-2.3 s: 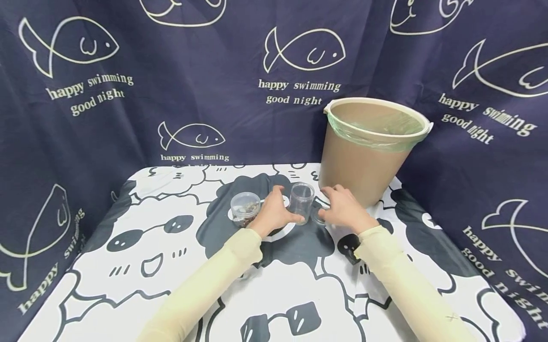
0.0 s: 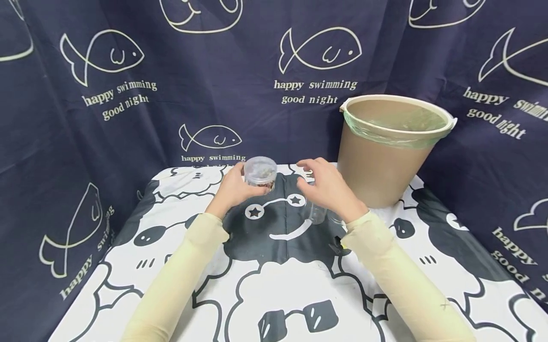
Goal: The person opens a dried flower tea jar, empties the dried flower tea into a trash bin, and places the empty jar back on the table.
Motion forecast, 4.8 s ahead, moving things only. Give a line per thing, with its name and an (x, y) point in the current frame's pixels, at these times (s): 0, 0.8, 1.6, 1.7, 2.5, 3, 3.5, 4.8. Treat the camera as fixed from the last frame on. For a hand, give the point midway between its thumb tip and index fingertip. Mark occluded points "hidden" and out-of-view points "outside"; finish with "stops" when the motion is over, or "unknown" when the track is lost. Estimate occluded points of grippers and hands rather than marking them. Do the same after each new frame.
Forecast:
short wide clear plastic jar: (260, 176) (280, 178) (284, 184) (284, 184) (280, 182) stops
wide translucent round jar lid: (260, 167) (291, 167) (292, 175) (292, 175) (288, 173) stops
dried flower tea: (262, 181) (280, 183) (281, 187) (281, 186) (280, 187) (277, 185) stops
left hand: (265, 178) (289, 178) (292, 185) (291, 185) (289, 185) (287, 183) stops
right hand: (304, 172) (294, 164) (294, 171) (293, 171) (288, 171) (288, 172) (292, 167) (291, 172)

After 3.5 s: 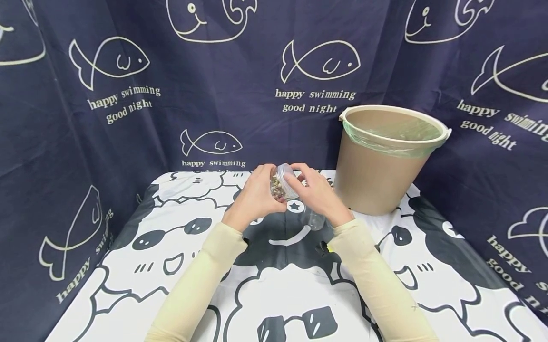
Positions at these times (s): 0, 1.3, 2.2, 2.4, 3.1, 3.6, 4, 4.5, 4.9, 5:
short wide clear plastic jar: (279, 185) (279, 187) (279, 188) (279, 187) (277, 186) (266, 175) (249, 166) (238, 161) stops
wide translucent round jar lid: (288, 180) (288, 182) (289, 182) (290, 182) (291, 181) (290, 183) (284, 188) (272, 206) (270, 220) (271, 221)
dried flower tea: (277, 187) (276, 190) (276, 191) (275, 190) (272, 189) (262, 179) (247, 171) (237, 167) stops
left hand: (286, 188) (285, 190) (285, 191) (284, 191) (281, 189) (267, 179) (253, 170) (242, 166) stops
right hand: (293, 172) (292, 177) (291, 174) (291, 173) (293, 172) (290, 174) (283, 180) (271, 203) (272, 219) (273, 219)

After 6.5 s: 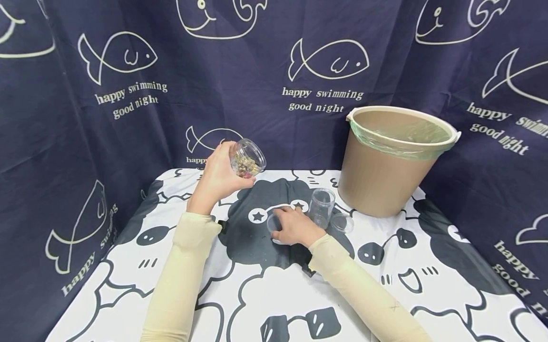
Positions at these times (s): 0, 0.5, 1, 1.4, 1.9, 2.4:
short wide clear plastic jar: (247, 160) (249, 160) (251, 159) (262, 155) (286, 144) (304, 136)
dried flower tea: (247, 165) (248, 166) (250, 165) (260, 161) (283, 150) (301, 142)
left hand: (251, 163) (252, 164) (255, 164) (267, 160) (289, 150) (308, 141)
right hand: (278, 222) (275, 210) (289, 191) (312, 177) (340, 165) (373, 154)

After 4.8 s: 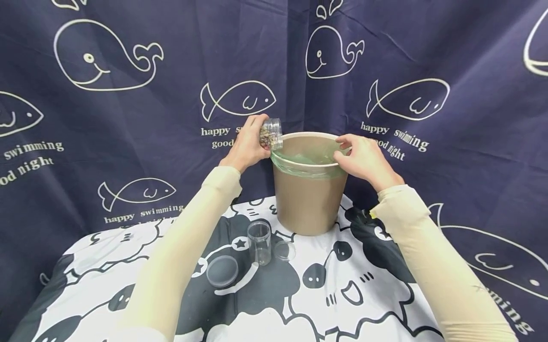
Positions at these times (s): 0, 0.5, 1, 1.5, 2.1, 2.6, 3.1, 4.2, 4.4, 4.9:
short wide clear plastic jar: (271, 134) (278, 132) (286, 133) (292, 136) (295, 136) (302, 137) (308, 138) (311, 134) stops
dried flower tea: (268, 140) (275, 138) (282, 138) (286, 141) (288, 143) (295, 144) (300, 145) (302, 143) (301, 142) (299, 139)
left hand: (273, 135) (280, 131) (287, 130) (295, 133) (298, 134) (307, 135) (311, 136) (298, 135) (299, 140) (299, 132)
right hand: (343, 147) (345, 144) (347, 143) (346, 145) (337, 142) (323, 136) (315, 140) stops

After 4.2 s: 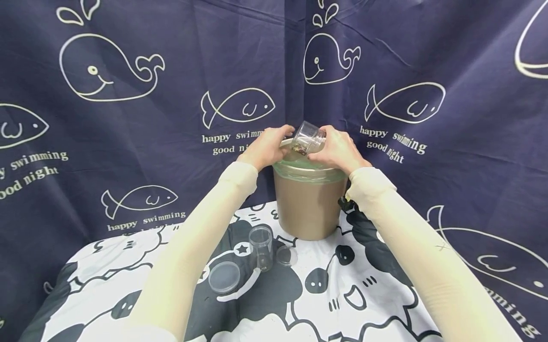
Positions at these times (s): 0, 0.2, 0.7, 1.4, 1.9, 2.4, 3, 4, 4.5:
short wide clear plastic jar: (309, 139) (309, 138) (309, 136) (310, 138) (310, 137) (309, 133) (302, 139) (296, 138) (271, 135)
left hand: (297, 140) (298, 145) (297, 136) (303, 131) (302, 132) (298, 135) (297, 138) (293, 140) (271, 138)
right hand: (321, 144) (321, 144) (318, 145) (317, 149) (319, 147) (319, 141) (315, 139) (306, 133) (293, 130)

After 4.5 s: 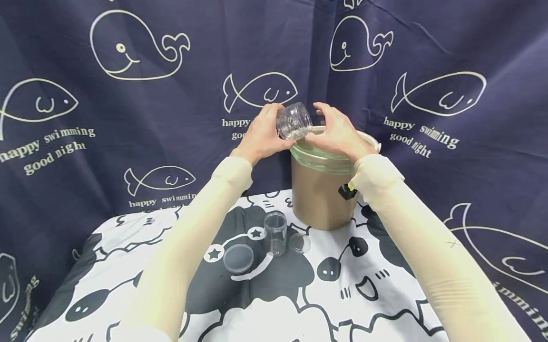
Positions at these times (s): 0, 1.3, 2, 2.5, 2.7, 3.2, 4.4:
short wide clear plastic jar: (294, 123) (210, 155) (190, 206) (195, 237) (199, 244) (202, 250) (203, 250)
left hand: (294, 126) (214, 161) (194, 212) (199, 241) (203, 248) (206, 254) (208, 256)
right hand: (317, 119) (262, 165) (230, 216) (229, 245) (231, 251) (232, 254) (235, 252)

